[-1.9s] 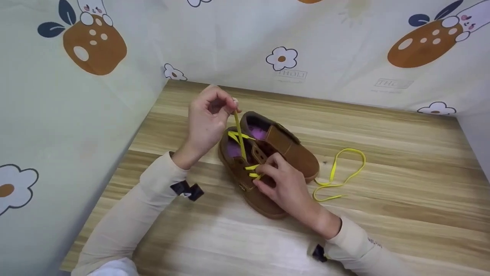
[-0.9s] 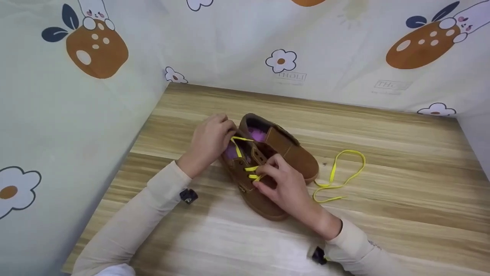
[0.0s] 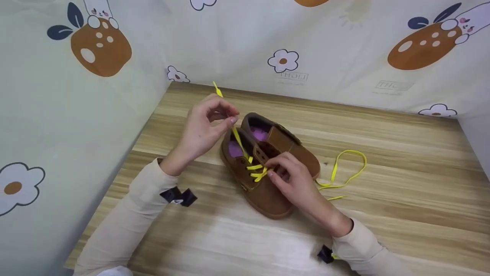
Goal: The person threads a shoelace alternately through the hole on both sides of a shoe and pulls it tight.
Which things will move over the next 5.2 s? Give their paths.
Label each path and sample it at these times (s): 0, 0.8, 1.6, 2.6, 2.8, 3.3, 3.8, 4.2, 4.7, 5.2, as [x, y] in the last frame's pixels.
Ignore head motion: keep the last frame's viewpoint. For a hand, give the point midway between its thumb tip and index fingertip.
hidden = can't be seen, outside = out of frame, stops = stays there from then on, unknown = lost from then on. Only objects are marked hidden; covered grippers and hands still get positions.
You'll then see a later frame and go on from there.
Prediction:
yellow shoelace: [250, 159] [251, 162] [254, 167] [256, 167] [257, 169] [256, 165] [257, 167] [258, 168] [258, 170] [259, 165]
left hand: [233, 117] [220, 112] [242, 154] [241, 149] [247, 159] [257, 131] [264, 125] [252, 151] [253, 148] [247, 140]
right hand: [263, 172] [261, 166] [256, 160] [263, 164] [264, 163] [263, 165] [263, 165] [264, 166] [260, 158] [268, 154]

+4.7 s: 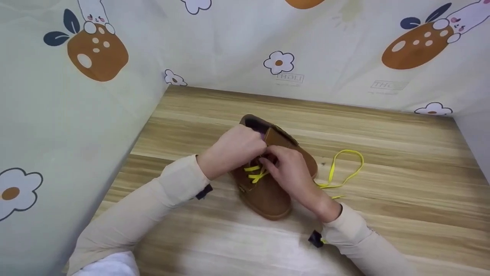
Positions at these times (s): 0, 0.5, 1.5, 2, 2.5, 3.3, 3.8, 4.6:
left hand: [250, 149] [244, 141] [251, 164] [247, 160] [247, 164] [217, 105] [222, 111] [233, 131]
right hand: [257, 159] [265, 155] [260, 159] [261, 163] [260, 164] [259, 167] [256, 179] [257, 179]

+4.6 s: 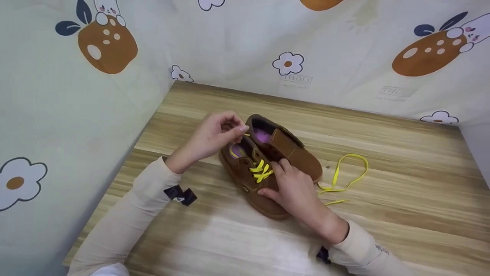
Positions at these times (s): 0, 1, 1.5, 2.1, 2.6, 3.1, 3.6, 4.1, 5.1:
left hand: [242, 130] [242, 140] [241, 164] [240, 164] [240, 165] [239, 165] [239, 165] [239, 163] [229, 134]
right hand: [262, 180] [251, 147] [248, 159] [247, 163] [245, 162] [245, 163] [247, 163] [248, 167] [255, 163]

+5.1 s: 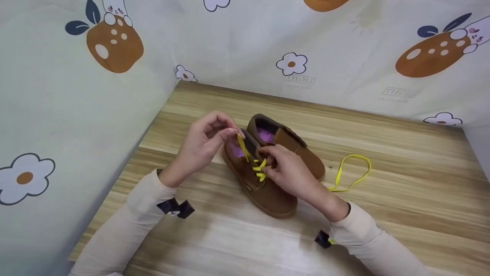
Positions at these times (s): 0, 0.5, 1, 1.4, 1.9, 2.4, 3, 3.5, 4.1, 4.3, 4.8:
left hand: [233, 132] [223, 106] [239, 145] [245, 147] [245, 150] [246, 151] [254, 135] [257, 141] [247, 156] [249, 156] [257, 153]

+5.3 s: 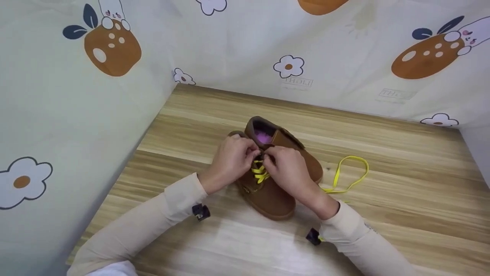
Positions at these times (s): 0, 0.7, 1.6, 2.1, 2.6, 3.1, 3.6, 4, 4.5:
yellow shoelace: [348, 176] [348, 176] [348, 176] [348, 176] [331, 192] [336, 188] [315, 175] [304, 177] [297, 188]
left hand: [255, 152] [260, 158] [229, 121] [240, 151] [250, 139] [282, 155] [304, 148] [287, 162] [270, 171]
right hand: [263, 160] [259, 165] [261, 168] [260, 167] [324, 178] [331, 180] [304, 164] [293, 160] [286, 165]

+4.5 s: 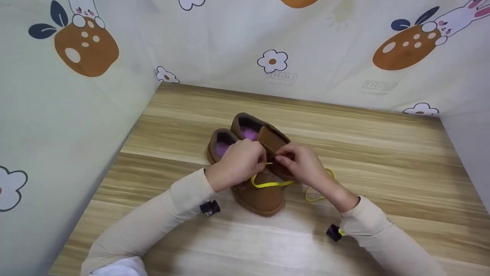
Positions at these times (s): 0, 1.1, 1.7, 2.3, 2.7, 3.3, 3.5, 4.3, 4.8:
left hand: [257, 167] [271, 153] [273, 163] [288, 125] [294, 128] [279, 139] [279, 137] [282, 136] [287, 142]
right hand: [273, 160] [278, 158] [281, 153] [282, 150] [283, 144] [288, 139] [288, 139] [289, 139] [288, 145]

